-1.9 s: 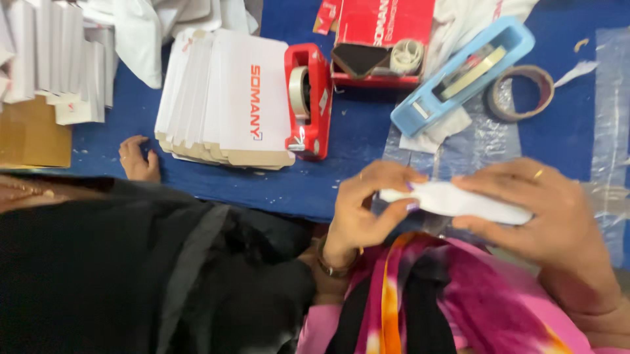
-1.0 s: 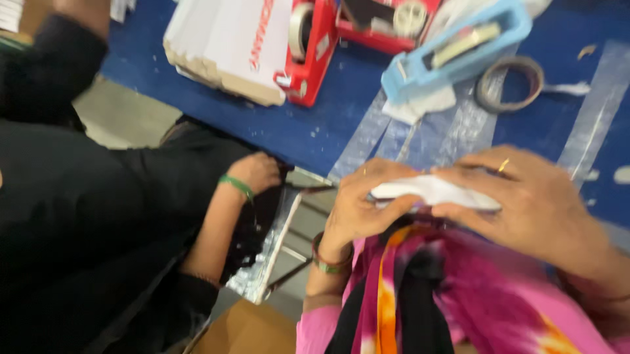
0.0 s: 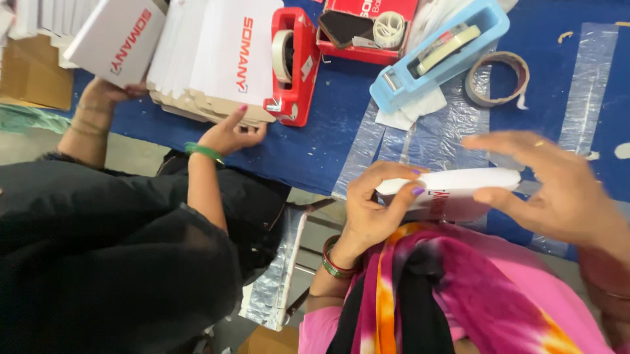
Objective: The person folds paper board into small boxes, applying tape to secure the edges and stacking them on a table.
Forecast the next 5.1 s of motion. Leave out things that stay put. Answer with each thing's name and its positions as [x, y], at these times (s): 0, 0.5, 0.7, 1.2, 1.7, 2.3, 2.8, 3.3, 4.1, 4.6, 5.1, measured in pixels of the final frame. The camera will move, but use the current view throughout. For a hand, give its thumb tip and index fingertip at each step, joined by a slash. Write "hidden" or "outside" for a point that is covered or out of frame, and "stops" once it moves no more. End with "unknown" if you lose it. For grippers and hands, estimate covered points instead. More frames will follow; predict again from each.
white folded SOMANY box: [448, 189] [458, 223] [464, 235] [500, 271] [497, 237] [514, 233] [596, 249] [626, 307] [378, 291] [353, 255] [386, 303]
stack of flat SOMANY box blanks: [212, 61] [212, 61] [212, 61] [212, 61] [212, 61] [212, 61] [212, 61] [212, 61] [212, 61] [381, 156] [416, 206]
left hand: [417, 186]/[416, 176] [429, 227]/[430, 212] [437, 241]/[440, 228] [463, 281]/[473, 281] [438, 242]/[452, 231] [458, 257]/[477, 227] [361, 203]/[398, 200] [508, 291]/[519, 267] [313, 264]/[309, 259] [302, 234]/[302, 231] [335, 278]/[331, 260]
right hand: [479, 192]/[477, 152] [487, 233]/[482, 201] [507, 230]/[501, 226] [544, 274]/[539, 247] [547, 220]/[532, 207] [577, 226]/[551, 220] [587, 230]/[592, 218] outside [491, 218]/[491, 204] [434, 165]/[420, 150] [492, 227]/[477, 192]

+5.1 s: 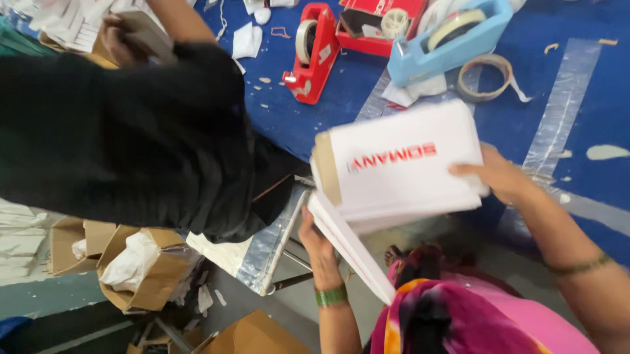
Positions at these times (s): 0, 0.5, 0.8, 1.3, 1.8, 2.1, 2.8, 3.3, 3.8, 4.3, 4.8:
white folded SOMANY box: [351, 246] [456, 241] [551, 202] [322, 200] [321, 177] [329, 159] [343, 159] [357, 151] [392, 120] [382, 120] [369, 111]
stack of flat SOMANY box blanks: [397, 165] [580, 171] outside [572, 119] stops
red tape dispenser: [312, 53] [312, 53] [312, 53] [312, 53] [315, 33] [311, 25] [309, 15] stops
left hand: [311, 212]/[311, 199] [448, 183]/[453, 172] [532, 134]/[537, 125] [263, 229]/[270, 212] [279, 192]/[279, 195] [288, 177]/[283, 175] [285, 168]/[276, 170] [287, 168]/[283, 162] [343, 121]/[339, 119] [338, 120]/[334, 121] [321, 102]/[315, 102]
right hand: [451, 168]/[446, 145] outside outside [416, 137]/[409, 101] [311, 75]/[316, 54] [340, 35]/[338, 34] [362, 47]/[365, 58] [369, 74]/[368, 72] [372, 124]/[372, 116] [359, 103]/[416, 54] [354, 104]/[396, 72]

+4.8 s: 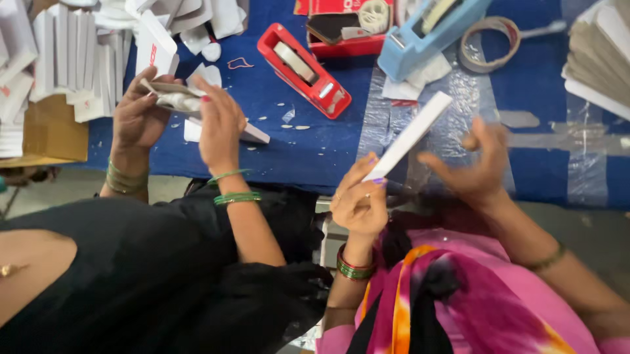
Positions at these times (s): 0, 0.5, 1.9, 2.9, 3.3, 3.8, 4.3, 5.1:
white folded SOMANY box: [407, 140] [425, 113] outside stops
stack of flat SOMANY box blanks: [600, 57] [600, 57] outside [597, 22] stops
white SOMANY box blank: hidden hidden hidden [552, 177] [504, 164] [525, 137] [426, 102] [426, 117]
left hand: [383, 174]/[378, 178] [406, 219]/[349, 207] [489, 228]/[495, 216] [539, 204]/[452, 126] [480, 200]/[461, 118] [498, 186]/[514, 141] [397, 137]/[427, 93] [433, 167]/[399, 120]
right hand: [412, 152]/[469, 104] [448, 145]/[432, 124] outside [562, 184]/[571, 125] [534, 150]/[522, 109] [561, 164]/[558, 146] [556, 56]/[501, 40] [450, 140]/[451, 56]

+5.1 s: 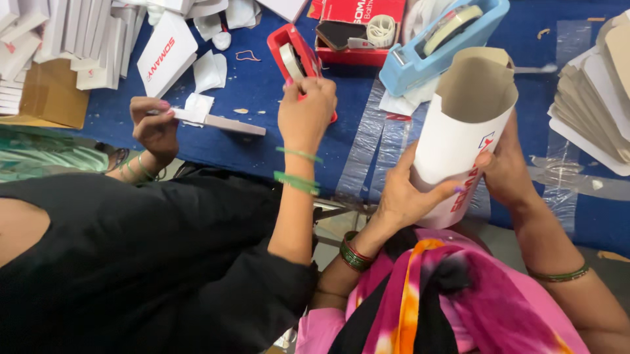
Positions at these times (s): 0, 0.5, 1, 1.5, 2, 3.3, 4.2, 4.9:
white SOMANY box blank: [463, 138] [463, 135] [429, 133] [430, 130] [454, 126] [487, 143] [457, 90] [479, 101]
left hand: [459, 185]/[434, 136] [427, 154]/[429, 142] [416, 156]/[413, 145] [416, 155]/[417, 145] [417, 163]/[420, 146] [428, 155]/[419, 117] [399, 90]/[400, 60] [425, 104]/[436, 94]
right hand: [484, 161]/[495, 88] [527, 151]/[473, 105] [466, 155]/[450, 119] [455, 154]/[454, 126] [462, 169]/[465, 153] [511, 166]/[582, 116] [532, 84]/[546, 54] [543, 96]/[536, 101]

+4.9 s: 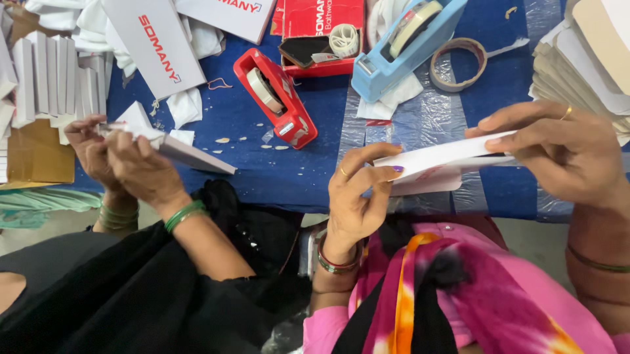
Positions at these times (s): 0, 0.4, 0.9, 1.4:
white SOMANY box blank: [443, 162] [467, 182] [463, 178] [461, 171]
left hand: [389, 174]/[395, 170] [420, 181]/[418, 168] [403, 193]/[434, 179] [416, 162]/[426, 147]
right hand: [508, 144]/[501, 151] [494, 171]/[497, 154] [517, 177]/[497, 166] [507, 169]/[506, 150]

